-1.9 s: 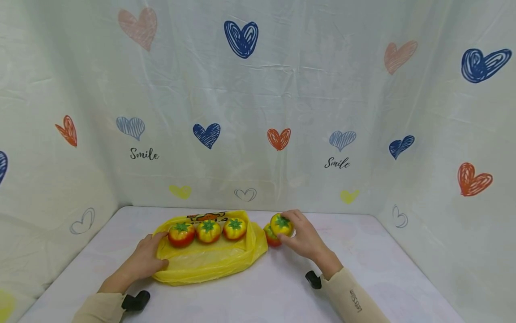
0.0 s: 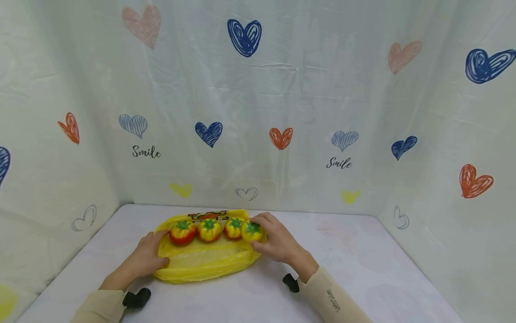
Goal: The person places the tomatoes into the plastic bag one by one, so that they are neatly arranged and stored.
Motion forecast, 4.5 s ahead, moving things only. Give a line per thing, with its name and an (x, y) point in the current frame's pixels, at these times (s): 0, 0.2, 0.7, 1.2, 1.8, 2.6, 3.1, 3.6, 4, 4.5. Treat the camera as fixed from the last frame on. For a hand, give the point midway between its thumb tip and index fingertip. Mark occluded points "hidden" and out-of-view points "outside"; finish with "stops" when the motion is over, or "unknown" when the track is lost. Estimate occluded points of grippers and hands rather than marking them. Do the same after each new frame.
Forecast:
yellow and red tomato: (253, 232) (249, 232) (237, 235) (224, 239) (208, 244) (198, 248) (196, 249) stops
right hand: (247, 235) (244, 235) (232, 239) (218, 241) (200, 247) (189, 251) stops

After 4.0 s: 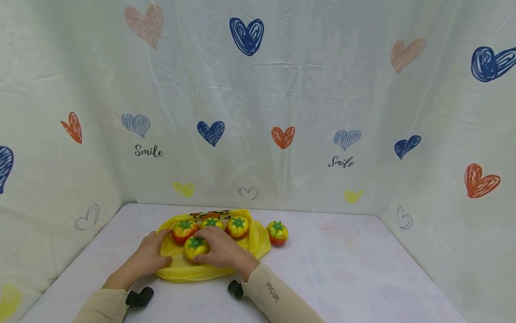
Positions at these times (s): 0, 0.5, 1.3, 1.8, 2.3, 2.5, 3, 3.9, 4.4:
right hand: (188, 251) (189, 252) (194, 249) (206, 247) (217, 246) (221, 246) (231, 244) (251, 231) (261, 225)

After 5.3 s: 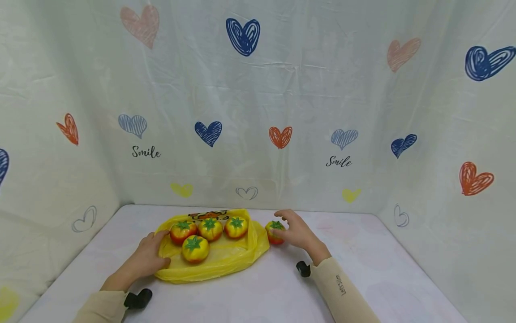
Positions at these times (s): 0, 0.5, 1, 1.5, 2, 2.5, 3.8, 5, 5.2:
yellow and red tomato: (276, 233) (276, 233) (276, 233) (276, 233) (276, 232) (276, 232) (278, 225) (269, 222) (267, 223)

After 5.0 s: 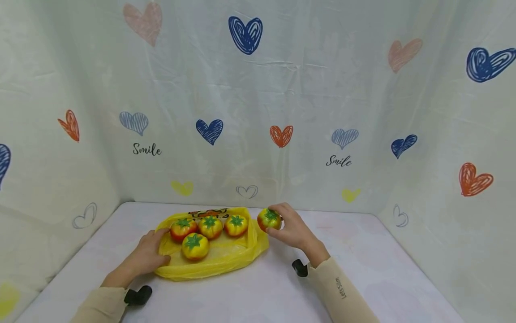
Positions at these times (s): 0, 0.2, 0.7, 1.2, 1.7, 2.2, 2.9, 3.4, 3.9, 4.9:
yellow and red tomato: (269, 221) (267, 222) (262, 223) (254, 226) (249, 229) (242, 231) (232, 234) (229, 236) (227, 237) (228, 241)
right hand: (264, 221) (262, 223) (257, 224) (248, 227) (243, 230) (236, 233) (225, 236) (222, 239) stops

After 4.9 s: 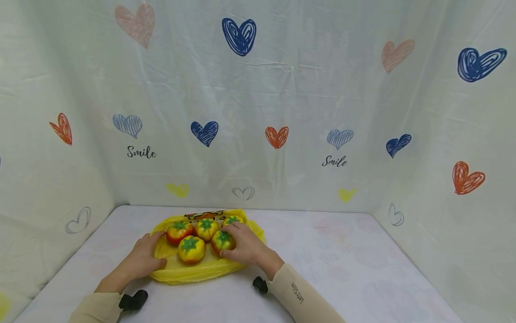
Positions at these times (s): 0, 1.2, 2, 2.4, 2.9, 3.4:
left hand: (160, 251) (160, 251) (160, 251) (160, 249) (162, 245) (162, 240)
right hand: (217, 244) (218, 245) (221, 242) (226, 241) (245, 239) (278, 241)

